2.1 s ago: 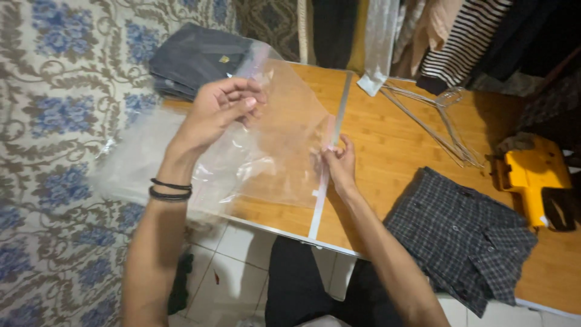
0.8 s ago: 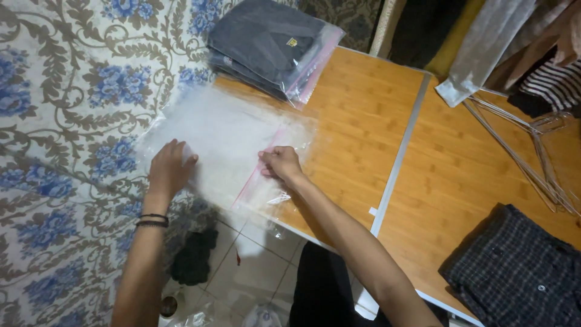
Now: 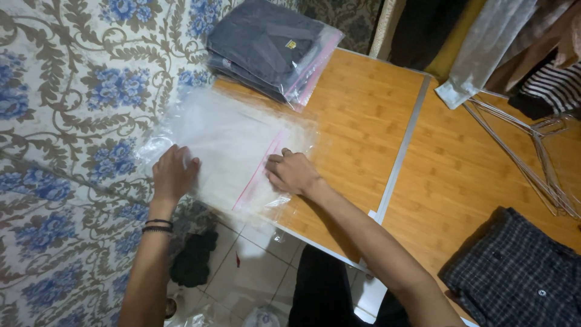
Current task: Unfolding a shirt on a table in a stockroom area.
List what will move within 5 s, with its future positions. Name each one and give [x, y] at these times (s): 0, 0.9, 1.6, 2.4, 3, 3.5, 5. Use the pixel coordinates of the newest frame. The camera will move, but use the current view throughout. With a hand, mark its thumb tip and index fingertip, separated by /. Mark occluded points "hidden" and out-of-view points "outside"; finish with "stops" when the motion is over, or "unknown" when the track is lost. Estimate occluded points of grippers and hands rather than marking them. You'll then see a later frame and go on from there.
clear plastic bag with pink strip: [222, 153] [236, 154] [261, 169] stops
dark plaid shirt: [519, 272] [519, 272] [519, 272] [498, 287] [455, 253] [460, 252] [449, 237]
left hand: [196, 160]/[183, 149] [265, 191]/[256, 173] [421, 247]/[419, 229] [513, 319]/[498, 286] [505, 285]/[497, 247] [544, 312]/[542, 274] [490, 193]/[508, 191]
right hand: [268, 173]/[272, 168] [292, 177]/[292, 163] [453, 236]/[460, 216] [528, 317]/[552, 297] [571, 306]/outside [574, 325]/outside [455, 306]/[474, 281]

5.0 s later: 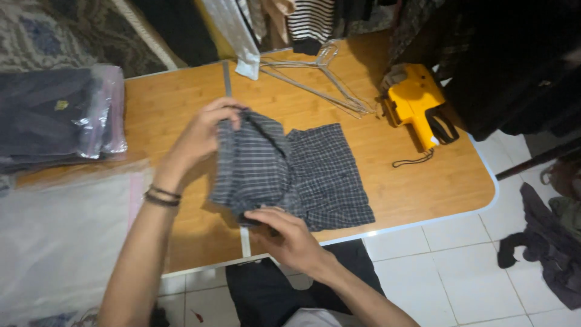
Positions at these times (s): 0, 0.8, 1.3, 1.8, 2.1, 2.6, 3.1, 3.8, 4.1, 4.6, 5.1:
dark plaid shirt: [289, 174] [255, 184] [259, 187] [265, 187] [265, 185] [266, 184] [265, 185] [262, 187] stops
left hand: [234, 136]/[235, 129] [153, 168]/[166, 161] [272, 196]/[263, 170] [297, 147]/[280, 146] [293, 143]/[284, 133] [292, 133]/[282, 136] [293, 133]/[285, 132] [292, 124]/[290, 125] [315, 127]/[310, 121] [322, 136]/[315, 118] [316, 139]/[318, 126]
right hand: [256, 236]/[253, 210] [253, 244]/[252, 217] [277, 216]/[298, 179] [294, 230]/[300, 207] [303, 223]/[307, 212] [319, 207]/[317, 205] [304, 202]/[311, 187] [311, 186]/[320, 170] [307, 176]/[330, 159] [352, 162]/[348, 164] [326, 168]/[333, 159]

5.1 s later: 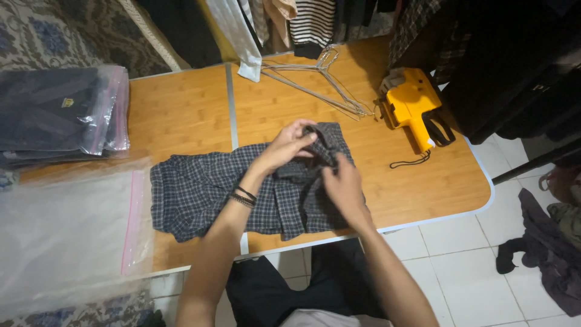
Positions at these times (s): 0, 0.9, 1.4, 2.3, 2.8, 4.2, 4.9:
dark plaid shirt: [263, 188] [272, 190] [282, 188] [293, 190] [295, 183] [293, 186] [295, 188]
left hand: [316, 137]/[318, 125] [324, 154]/[353, 121] [387, 119]/[380, 111] [367, 114]/[354, 95] [322, 206]/[323, 190] [245, 214]/[234, 192] [237, 213]/[237, 203]
right hand: [326, 167]/[332, 159] [401, 154]/[397, 152] [341, 207]/[392, 172] [419, 213]/[428, 229] [387, 189]/[395, 170] [381, 179]/[378, 182] [456, 195]/[443, 201]

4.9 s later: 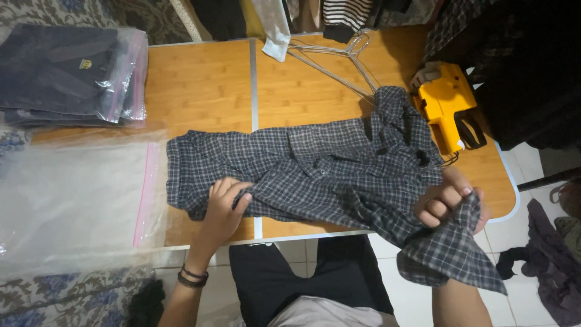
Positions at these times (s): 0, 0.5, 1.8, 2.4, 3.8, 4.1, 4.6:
left hand: [250, 196]/[250, 186] [313, 239]/[300, 197] [278, 188]/[276, 157] [301, 185]/[292, 156] [294, 215]/[287, 197] [275, 195]/[271, 182] [272, 206]/[270, 205]
right hand: [483, 193]/[469, 198] [390, 152]/[373, 156] [316, 191]/[326, 167] [301, 185]/[299, 170] [327, 220]/[321, 212] [342, 198]/[344, 184] [332, 211]/[337, 193]

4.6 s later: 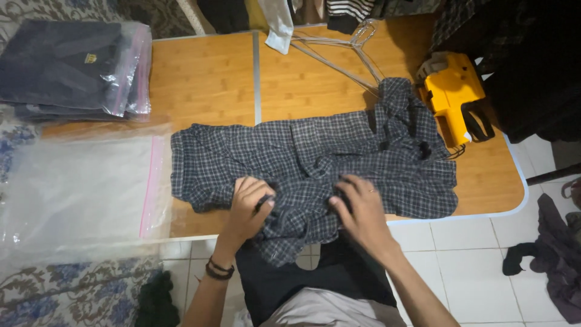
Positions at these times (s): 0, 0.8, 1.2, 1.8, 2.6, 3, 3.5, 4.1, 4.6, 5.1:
dark plaid shirt: [316, 169] [314, 175] [314, 182] [312, 182] [313, 179] [308, 177] [306, 155] [303, 146] [306, 142] [308, 145]
left hand: [272, 197]/[270, 195] [257, 239]/[257, 235] [256, 219]/[258, 206] [249, 216]/[235, 191] [271, 175]/[271, 147] [267, 146]/[269, 138] [255, 69]/[254, 63] [263, 45]/[263, 47] [310, 89]/[311, 64] [300, 90]/[291, 68]
right hand: [332, 202]/[338, 184] [385, 221]/[395, 212] [387, 223]/[405, 218] [408, 204]/[409, 200] [353, 94]/[351, 103] [392, 54]/[382, 59] [395, 7]/[388, 14] outside [364, 70]/[353, 56] [394, 60]/[390, 57]

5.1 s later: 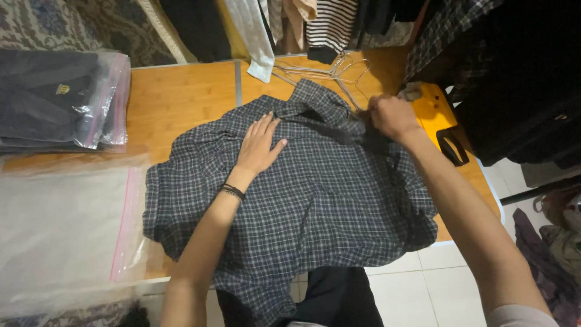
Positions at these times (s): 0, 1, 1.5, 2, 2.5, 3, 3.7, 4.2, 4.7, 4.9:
dark plaid shirt: [295, 195] [290, 191] [289, 190] [289, 188] [289, 188] [288, 186] [313, 179] [317, 181] [298, 183] [301, 181]
left hand: [285, 141]/[276, 119] [233, 176]/[224, 161] [247, 192]/[237, 168] [222, 182]/[223, 171] [166, 143]/[178, 138] [177, 143]/[186, 141] [187, 137]/[200, 129] [195, 74]/[198, 66] [188, 97]/[195, 91] [199, 126]/[193, 108]
right hand: [377, 111]/[373, 108] [326, 129]/[323, 104] [325, 99]/[325, 88] [272, 149]/[266, 130] [174, 271]/[166, 246] [189, 256]/[170, 248] [317, 190]/[311, 186] [347, 184]/[345, 185] [299, 210]/[292, 206] [332, 154]/[349, 130]

